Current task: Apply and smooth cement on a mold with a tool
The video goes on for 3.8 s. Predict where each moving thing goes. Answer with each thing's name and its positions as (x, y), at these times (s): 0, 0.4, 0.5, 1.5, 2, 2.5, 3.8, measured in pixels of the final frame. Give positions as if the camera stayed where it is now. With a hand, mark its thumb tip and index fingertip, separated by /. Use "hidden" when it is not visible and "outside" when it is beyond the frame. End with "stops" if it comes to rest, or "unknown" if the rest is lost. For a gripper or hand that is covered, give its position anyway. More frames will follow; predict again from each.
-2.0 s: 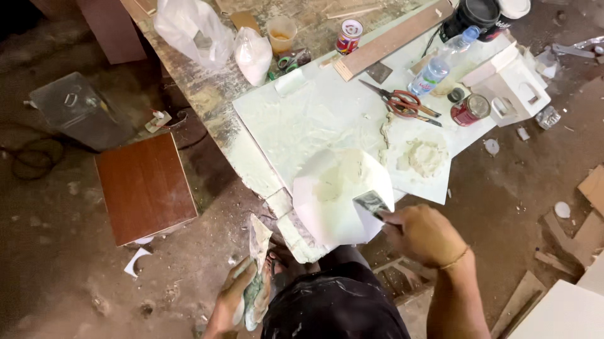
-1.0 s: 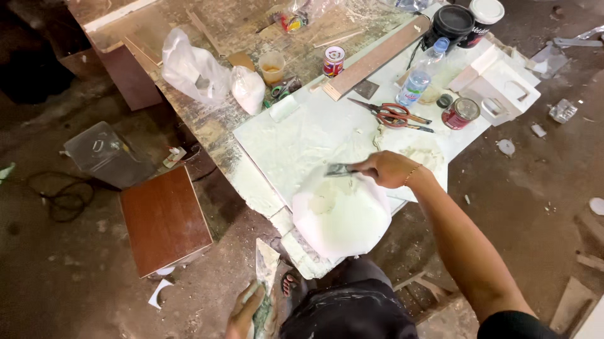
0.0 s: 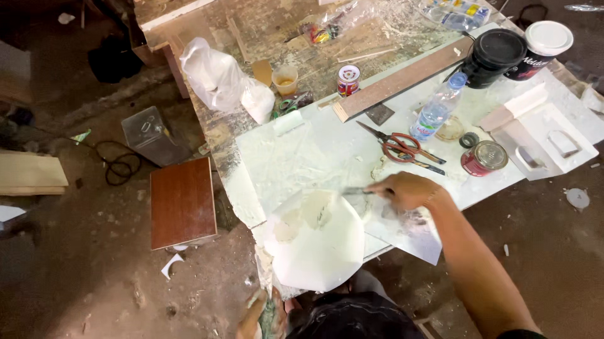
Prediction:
wide putty knife with green handle: (268, 292) (263, 295) (265, 295) (243, 304) (251, 304) (248, 308) (248, 287)
narrow putty knife with orange-tipped handle: (363, 191) (338, 185) (325, 194) (342, 193) (309, 199) (324, 202) (329, 208)
left hand: (261, 293)/(276, 292) (259, 294)/(269, 290) (259, 295)/(262, 306) (242, 299)/(253, 312) (242, 306)/(248, 297) (239, 312)/(245, 305) (246, 289)/(256, 293)
right hand: (385, 193)/(365, 193) (357, 188)/(337, 185) (342, 195)/(325, 195) (366, 203)/(345, 194) (337, 200)/(313, 199) (363, 198)/(328, 203) (363, 221)/(332, 210)

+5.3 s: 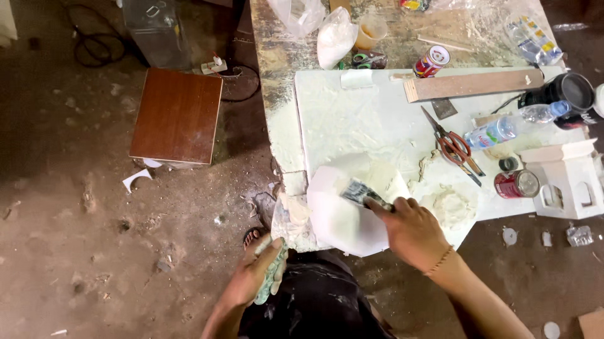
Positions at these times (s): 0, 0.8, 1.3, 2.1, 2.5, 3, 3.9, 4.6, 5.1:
wide putty knife with green handle: (277, 240) (283, 231) (268, 215) (272, 244) (287, 273) (321, 265) (290, 242) (255, 249) (235, 228)
narrow putty knife with orange-tipped handle: (368, 197) (331, 272) (354, 293) (372, 297) (356, 275) (476, 248) (437, 255) (396, 301) (360, 313)
left hand: (277, 240)/(267, 233) (274, 231)/(282, 220) (265, 224)/(268, 215) (265, 258)/(281, 234) (292, 279)/(280, 262) (331, 270)/(300, 263) (308, 245)/(282, 239) (273, 251)/(268, 242) (241, 258)/(254, 235)
right hand: (398, 228)/(368, 200) (343, 273)/(324, 263) (369, 295)/(338, 285) (390, 315)/(364, 320) (376, 288)/(366, 270) (488, 264)/(468, 267) (422, 266)/(421, 258) (389, 286)/(388, 312) (357, 301)/(346, 306)

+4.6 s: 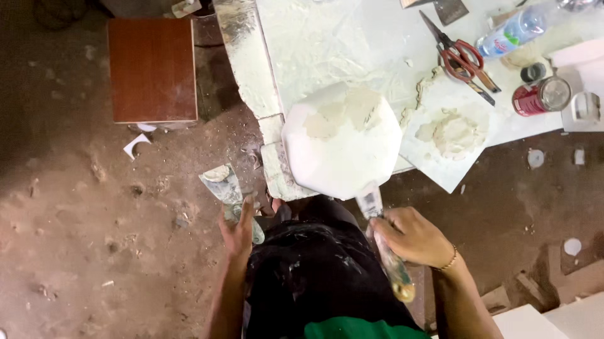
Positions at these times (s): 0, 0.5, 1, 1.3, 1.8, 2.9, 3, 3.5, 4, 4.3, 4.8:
white faceted dome mold: (342, 140) (342, 140) (342, 140) (342, 140) (342, 140) (344, 145) (343, 144) (364, 92) (378, 87) (393, 88) (346, 115)
wide putty knife with green handle: (231, 198) (221, 179) (230, 175) (230, 177) (268, 213) (275, 162) (275, 167) (259, 204) (289, 205) (322, 199) (323, 213)
narrow putty knife with orange-tipped handle: (381, 235) (345, 250) (351, 256) (331, 239) (349, 227) (408, 165) (407, 163) (467, 83) hidden hidden hidden
left hand: (250, 198)/(246, 189) (233, 208)/(241, 183) (246, 184)/(225, 183) (244, 192)/(241, 191) (264, 218)/(278, 214) (298, 151)/(264, 165) (300, 155)/(267, 164) (343, 194)/(302, 197) (355, 177)/(332, 200) (400, 191)/(360, 205) (361, 175)/(322, 184)
right hand: (373, 221)/(373, 246) (342, 238)/(330, 244) (353, 251)/(338, 254) (330, 229)/(323, 230) (350, 235)/(343, 236) (390, 166)/(407, 182) (387, 169)/(406, 183) (448, 123)/(413, 98) (418, 54)/(393, 44) (413, 29)/(386, 21) outside

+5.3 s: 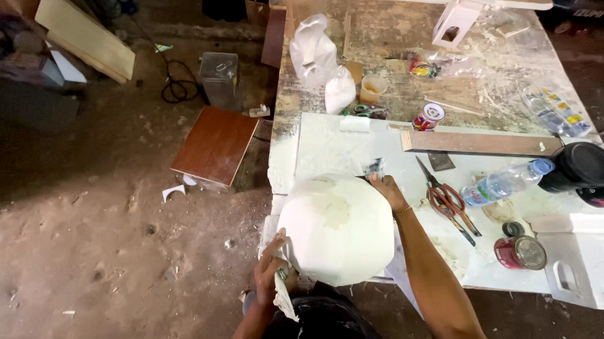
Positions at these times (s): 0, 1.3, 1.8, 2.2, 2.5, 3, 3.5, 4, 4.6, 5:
white faceted dome mold: (337, 229) (323, 247) (325, 254) (334, 254) (323, 262) (328, 257) (324, 259) (326, 262) (330, 254) (330, 254)
wide putty knife with green handle: (282, 285) (284, 316) (298, 322) (282, 296) (272, 303) (276, 296) (277, 297) (274, 300) (273, 304) outside
narrow putty knife with orange-tipped handle: (375, 171) (369, 201) (393, 253) (335, 288) (327, 293) (332, 295) (294, 283) (303, 279) (358, 317) outside
left hand: (295, 264)/(289, 266) (284, 298)/(281, 287) (312, 308)/(297, 299) (304, 302)/(288, 290) (290, 307)/(279, 298) (298, 309)/(278, 281) (292, 305)/(286, 282) (300, 309)/(285, 289) (297, 315)/(284, 295) outside
right hand: (369, 173)/(382, 190) (355, 204)/(375, 221) (379, 257)/(378, 256) (364, 316)/(332, 284) (343, 315)/(327, 290) (343, 316)/(329, 291) (313, 298)/(298, 279) (328, 297)/(306, 276) outside/(354, 315) outside

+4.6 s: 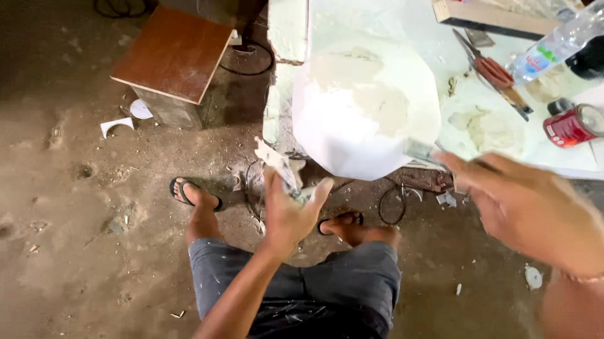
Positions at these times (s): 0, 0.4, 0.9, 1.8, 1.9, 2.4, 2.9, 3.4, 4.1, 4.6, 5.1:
white faceted dome mold: (365, 108) (365, 108) (365, 108) (368, 111) (373, 104) (385, 100) (390, 93) (386, 86) (389, 79) (392, 75) (395, 72)
wide putty knife with green handle: (287, 175) (321, 240) (320, 248) (320, 155) (323, 150) (340, 149) (365, 150) (340, 158) (349, 141) (304, 109) (317, 109)
narrow putty knife with orange-tipped handle: (436, 156) (365, 296) (381, 287) (418, 199) (424, 195) (436, 194) (441, 188) (424, 178) (432, 171) (438, 166) (440, 164)
left hand: (330, 180)/(300, 168) (317, 250)/(310, 238) (304, 244)/(310, 241) (331, 153)/(319, 116) (352, 153)/(324, 110) (361, 152)/(336, 99) (375, 155)/(357, 101) (343, 171)/(319, 151) (355, 136)/(338, 125) (304, 111)/(294, 118) (321, 109)/(315, 69)
right hand: (480, 192)/(434, 150) (368, 287)/(341, 289) (385, 282)/(365, 275) (427, 196)/(420, 179) (439, 191)/(428, 171) (457, 187)/(446, 165) (459, 184)/(455, 154) (443, 179)/(449, 151) (451, 172)/(455, 148) (457, 165)/(456, 143) (461, 163)/(462, 135)

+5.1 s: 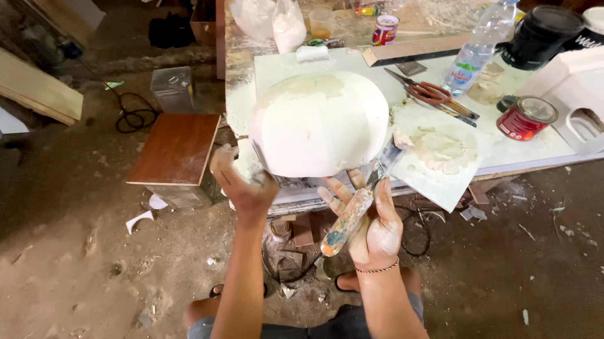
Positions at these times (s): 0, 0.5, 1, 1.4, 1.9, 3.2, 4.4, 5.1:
white faceted dome mold: (319, 123) (330, 117) (334, 113) (329, 117) (326, 108) (321, 108) (320, 107) (328, 81)
wide putty knife with green handle: (247, 174) (237, 187) (237, 187) (237, 187) (237, 187) (237, 187) (237, 187) hidden
narrow putty knife with orange-tipped handle: (365, 192) (390, 200) (380, 217) (362, 176) (367, 188) (366, 171) (379, 179) (342, 118)
left hand: (261, 171)/(240, 144) (332, 165)/(292, 118) (331, 160)/(324, 104) (335, 163)/(323, 108) (331, 153)/(315, 98) (327, 149)/(308, 98) (323, 150)/(302, 97) (294, 132)/(304, 56)
right hand: (383, 186)/(375, 162) (405, 191)/(393, 167) (392, 215)/(367, 212) (357, 201)/(369, 171) (361, 215)/(369, 183) (357, 195)/(372, 169) (368, 202)/(380, 174) (325, 128)/(357, 115)

